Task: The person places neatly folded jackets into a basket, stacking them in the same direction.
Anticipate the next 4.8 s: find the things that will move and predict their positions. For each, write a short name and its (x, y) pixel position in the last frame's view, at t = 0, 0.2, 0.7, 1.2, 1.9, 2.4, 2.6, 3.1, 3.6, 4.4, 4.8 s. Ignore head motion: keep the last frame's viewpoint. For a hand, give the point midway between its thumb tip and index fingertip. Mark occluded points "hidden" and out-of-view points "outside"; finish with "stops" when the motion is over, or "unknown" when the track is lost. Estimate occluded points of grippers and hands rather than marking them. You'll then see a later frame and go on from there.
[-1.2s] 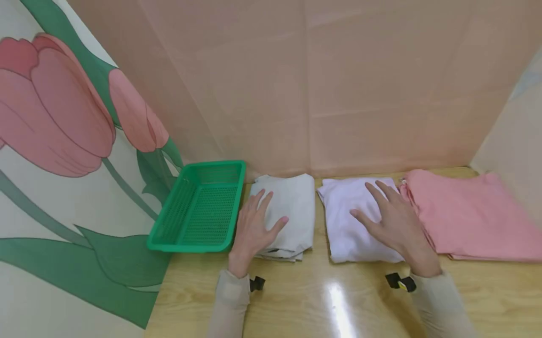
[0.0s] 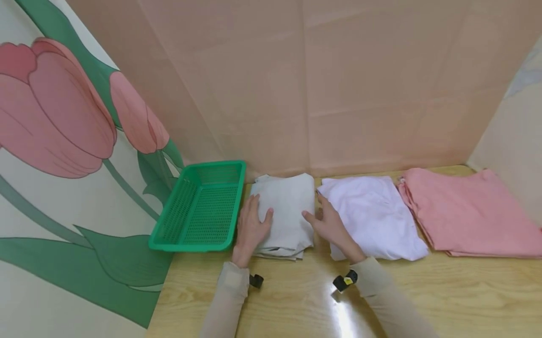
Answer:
folded light grey jacket: (283, 215) (283, 215) (282, 215) (283, 216) (286, 213) (287, 206) (287, 202) (273, 192) (250, 189) (218, 184) (205, 186)
left hand: (274, 202) (272, 204) (266, 209) (265, 211) (271, 207) (273, 200) (273, 196) (258, 188) (235, 182) (203, 179) (190, 179)
right hand: (321, 201) (317, 204) (319, 209) (314, 211) (322, 202) (321, 193) (320, 188) (307, 179) (286, 175) (253, 172) (239, 175)

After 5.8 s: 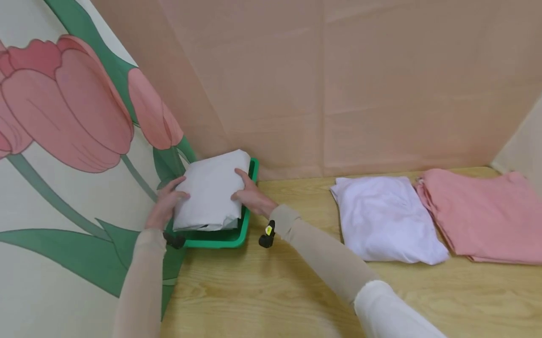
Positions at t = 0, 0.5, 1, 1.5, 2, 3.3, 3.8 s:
folded light grey jacket: (212, 192) (212, 196) (213, 200) (213, 202) (219, 203) stops
left hand: (195, 186) (199, 190) (203, 193) (202, 190) (205, 184) (241, 181) (268, 184)
right hand: (243, 184) (244, 187) (244, 190) (241, 189) (247, 181) (297, 178) (331, 179)

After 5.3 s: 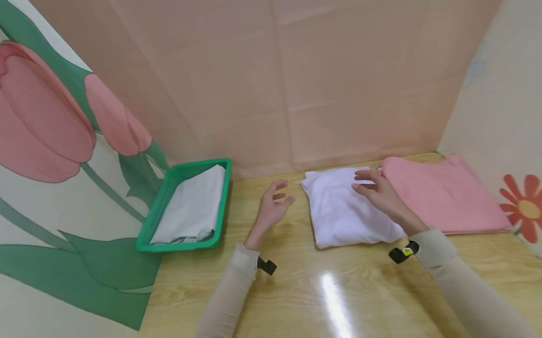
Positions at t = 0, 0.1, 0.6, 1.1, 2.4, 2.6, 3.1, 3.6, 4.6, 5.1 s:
folded lavender jacket: (351, 207) (351, 207) (351, 207) (350, 207) (352, 210) (353, 213) (352, 217) (346, 219) (314, 210) (301, 205)
left hand: (302, 189) (305, 191) (319, 195) (328, 202) (339, 204) (339, 206) (339, 211) (333, 211) (300, 201) (288, 196)
right hand: (364, 179) (368, 180) (381, 186) (387, 193) (375, 197) (374, 200) (373, 205) (371, 204) (340, 193) (325, 189)

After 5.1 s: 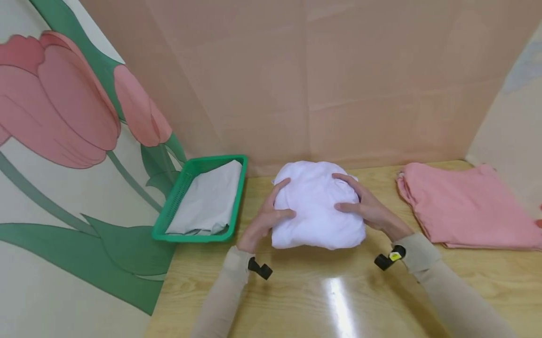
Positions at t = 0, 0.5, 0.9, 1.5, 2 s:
folded lavender jacket: (317, 206) (302, 197) (286, 193) (271, 190) (259, 186)
left hand: (304, 196) (288, 187) (272, 183) (257, 180) (244, 176)
right hand: (343, 190) (329, 182) (313, 178) (300, 176) (287, 172)

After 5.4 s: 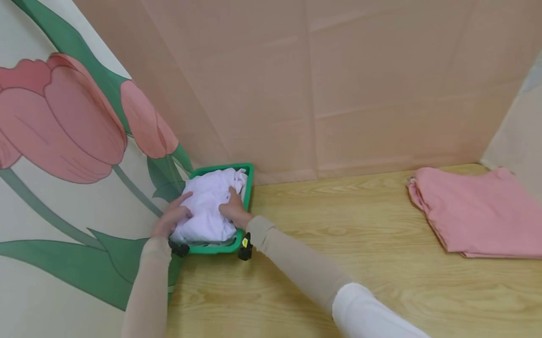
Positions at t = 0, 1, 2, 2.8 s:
left hand: (200, 203) (203, 206) (201, 193) (222, 186)
right hand: (236, 197) (237, 200) (238, 200) (251, 196)

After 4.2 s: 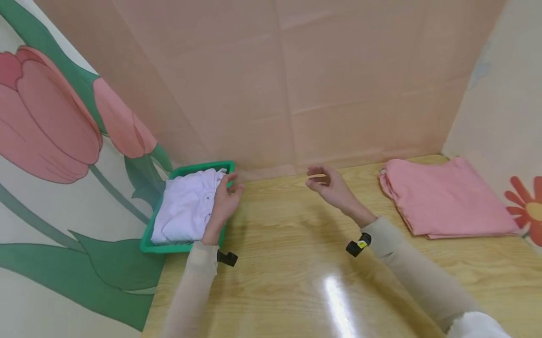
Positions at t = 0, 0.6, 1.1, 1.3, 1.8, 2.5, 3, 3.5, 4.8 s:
folded pink jacket: (447, 198) (447, 198) (447, 198) (447, 198) (447, 198) (447, 198) (447, 198) (447, 198) (431, 206)
left hand: (251, 179) (276, 178) (303, 173) (315, 171) (342, 172) (372, 182) (397, 191) (411, 194) (405, 206)
right hand: (317, 175) (354, 169) (387, 164) (399, 164) (428, 167) (467, 174) (484, 183) (483, 192) (474, 201)

